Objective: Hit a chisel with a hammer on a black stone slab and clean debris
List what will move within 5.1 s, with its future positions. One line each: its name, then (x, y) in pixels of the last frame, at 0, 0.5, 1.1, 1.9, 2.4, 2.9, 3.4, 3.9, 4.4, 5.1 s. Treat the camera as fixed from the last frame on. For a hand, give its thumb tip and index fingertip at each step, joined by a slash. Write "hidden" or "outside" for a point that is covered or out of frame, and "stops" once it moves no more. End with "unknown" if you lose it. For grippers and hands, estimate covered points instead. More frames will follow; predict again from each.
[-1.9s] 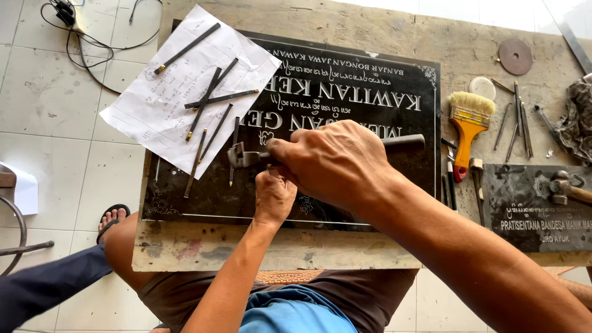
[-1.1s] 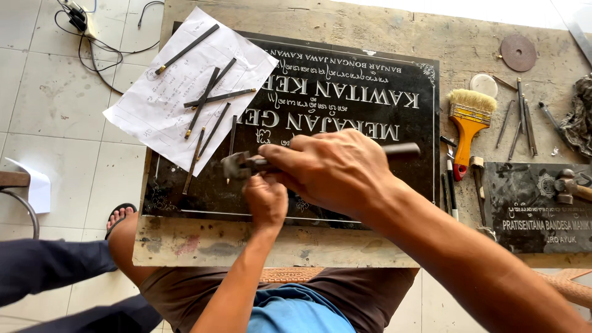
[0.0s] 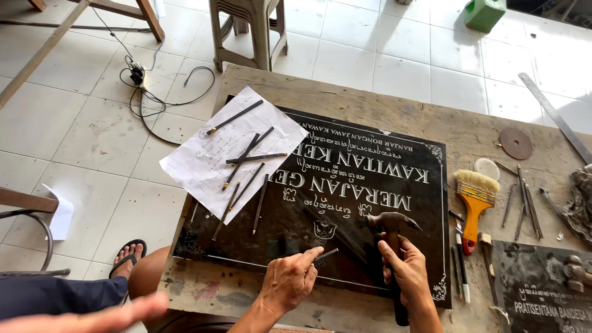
claw hammer with dark handle: (395, 256) (395, 256) (395, 256) (394, 257) (395, 251) (434, 302) (443, 294) (449, 287) (379, 222) (358, 227)
thin steel chisel: (322, 256) (323, 257) (315, 197) (272, 219) (280, 224) (244, 225) (204, 226) (160, 227) (304, 209) (280, 225)
large engraved black stone slab: (324, 202) (324, 202) (324, 202) (324, 202) (324, 202) (323, 192) (316, 192) stops
left hand: (313, 264)/(322, 246) (312, 264)/(322, 249) (327, 207)/(328, 204) (287, 221)/(286, 217) (294, 226)/(293, 227) (128, 262)/(146, 228) (179, 241)/(187, 254) (175, 235)/(184, 225) (317, 210)/(308, 206) (316, 234)/(317, 238)
right hand: (380, 243)/(381, 237) (379, 243)/(379, 238) (380, 243)/(379, 237) (381, 244)/(379, 239) (383, 243)/(381, 235) (408, 306)/(424, 297) (419, 299)/(442, 282) (425, 298)/(438, 281) (355, 231)/(359, 211) (325, 240)/(329, 225)

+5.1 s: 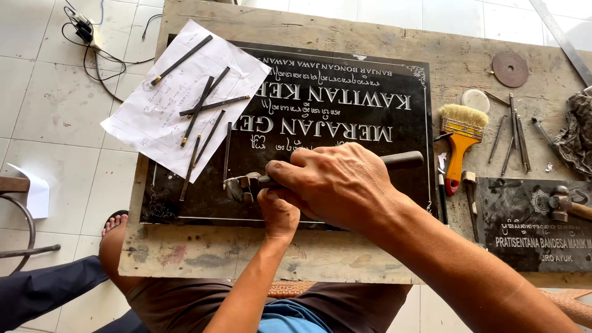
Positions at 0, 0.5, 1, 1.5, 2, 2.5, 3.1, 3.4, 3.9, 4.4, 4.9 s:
claw hammer with dark handle: (314, 174) (305, 171) (302, 147) (311, 132) (419, 172) (436, 201) (424, 205) (413, 190) (413, 162) (402, 137) (401, 155)
thin steel chisel: (250, 182) (259, 173) (269, 164) (279, 155) (380, 209) (346, 170) (339, 170) (340, 167) (336, 159) (332, 151) (333, 156)
left hand: (290, 189)/(291, 192) (292, 192)/(288, 204) (285, 174)/(287, 181) (300, 165)/(295, 161) (382, 216)/(393, 200) (364, 172)/(353, 182) (363, 169)/(348, 181) (360, 162)/(350, 176) (350, 146)/(346, 163) (345, 142)/(345, 153) (353, 146)/(346, 166)
right hand: (276, 192)/(281, 175) (274, 187)/(284, 178) (268, 157)/(280, 155) (259, 140)/(282, 128) (402, 163)/(401, 178) (433, 195)/(431, 197) (418, 189)/(418, 186) (400, 180)/(401, 180) (399, 156)/(400, 156) (385, 119)/(386, 129) (388, 145)/(389, 154)

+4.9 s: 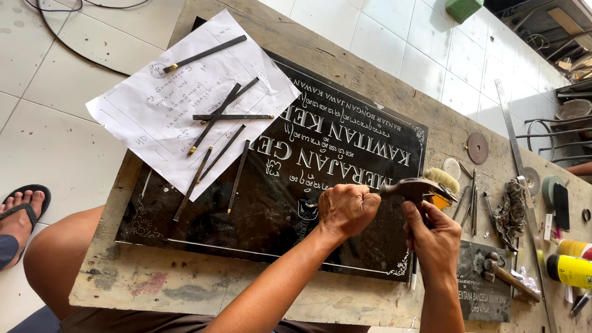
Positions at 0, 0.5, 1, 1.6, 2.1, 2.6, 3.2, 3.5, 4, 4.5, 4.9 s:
claw hammer with dark handle: (415, 217) (416, 250) (386, 235) (347, 205) (340, 212) (344, 214) (350, 219) (348, 221) (352, 212) (352, 200) (361, 186)
thin steel chisel: (346, 198) (287, 182) (279, 190) hidden hidden hidden hidden hidden hidden (277, 192) (289, 183)
left hand: (370, 195)/(356, 210) (307, 183)/(299, 179) (292, 200)/(285, 194) (274, 199)/(277, 208) (278, 209)/(281, 213) (276, 211)/(277, 217) (256, 215)/(255, 222) (278, 213)/(276, 223) (291, 209)/(287, 223) (289, 202)/(285, 210) (309, 198)/(301, 196)
right hand: (407, 206)/(402, 212) (411, 233)/(405, 229) (348, 237)/(362, 222) (310, 218)/(315, 209) (306, 235)/(314, 223) (315, 235)/(318, 226) (331, 232)/(326, 233) (327, 235)/(323, 232) (315, 216)/(323, 211) (319, 193)/(327, 202) (305, 180)/(332, 178)

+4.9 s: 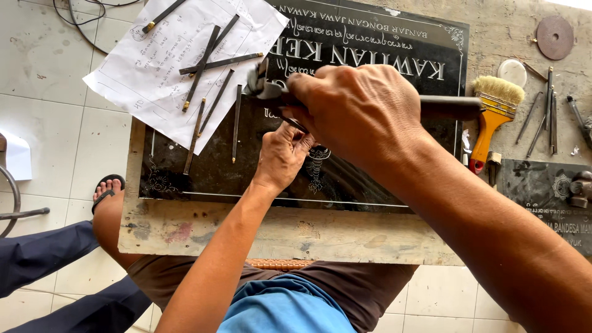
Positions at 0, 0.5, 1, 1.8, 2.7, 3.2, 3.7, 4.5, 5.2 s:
claw hammer with dark handle: (352, 99) (405, 85) (410, 178) (344, 106) (334, 90) (392, 103) (419, 182) (452, 193) (446, 187)
thin steel chisel: (292, 123) (283, 126) (273, 129) hidden hidden hidden (368, 203) (363, 148) (365, 152)
left hand: (317, 136)/(308, 134) (295, 147)/(300, 119) (286, 132)/(294, 129) (300, 153)/(296, 146) (296, 153)/(298, 157) (285, 144)/(282, 109) (366, 207)/(359, 208) (391, 149)/(376, 162) (392, 156)/(380, 167)
right hand: (283, 104)/(317, 97) (376, 95)/(379, 80) (401, 152)/(397, 160) (300, 121)/(309, 117) (307, 84)/(304, 105) (357, 103)/(354, 89) (415, 160)/(407, 162) (454, 172)/(450, 170) (447, 167)/(442, 167)

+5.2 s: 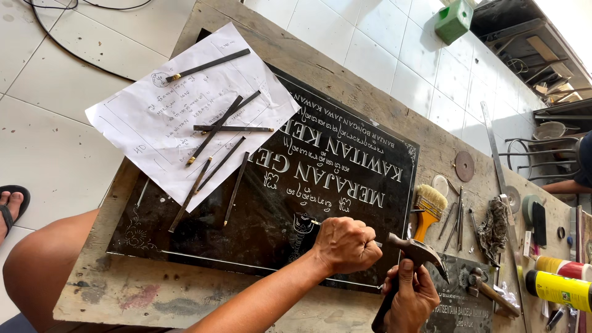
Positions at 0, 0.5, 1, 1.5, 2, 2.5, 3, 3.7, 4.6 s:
claw hammer with dark handle: (403, 275) (402, 275) (407, 257) (409, 239) (412, 236) (408, 256) (409, 256) (403, 267) (384, 253)
thin steel chisel: (346, 233) (344, 228) (343, 221) (343, 213) (341, 212) (341, 220) (342, 219) (342, 225) (283, 212)
left hand: (369, 243)/(356, 249) (367, 234)/(352, 242) (367, 223)/(353, 233) (361, 210)/(351, 221) (362, 209)/(350, 223) (366, 220)/(353, 233) (367, 221)/(353, 230) (370, 228)/(349, 240) (298, 210)/(288, 212)
right hand: (407, 259)/(401, 256) (407, 258)/(399, 262) (412, 244)/(405, 246) (404, 229)/(401, 230) (410, 224)/(407, 222) (404, 242)/(398, 244) (410, 240)/(403, 252) (400, 251)/(393, 259) (356, 254)/(369, 254)

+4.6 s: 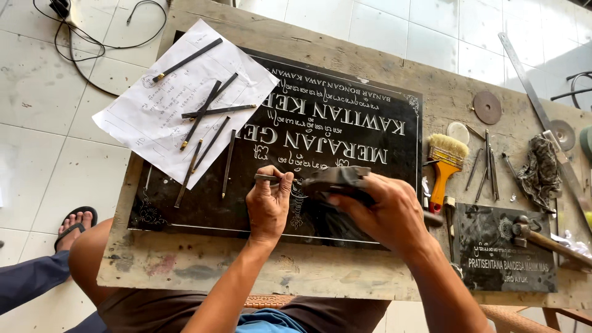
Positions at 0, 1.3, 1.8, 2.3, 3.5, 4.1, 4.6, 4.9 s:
claw hammer with dark handle: (361, 192) (312, 163) (321, 156) (322, 173) (401, 265) (399, 259) (405, 230) (405, 217)
thin steel chisel: (276, 179) (272, 175) (277, 173) hidden (318, 164) (341, 190) stops
left hand: (290, 175)/(281, 180) (284, 177)/(285, 186) (294, 178)/(290, 175) (283, 194)/(287, 197) (320, 177)/(315, 165) (322, 171)/(333, 185) (326, 182)/(339, 187) (326, 183)/(338, 185)
right hand: (332, 198)/(347, 196) (259, 178)/(269, 162) (262, 163)/(281, 151) (259, 194)/(279, 176) (393, 258)/(393, 254) (396, 249)/(395, 243) (398, 224)/(400, 217) (396, 212)/(397, 206)

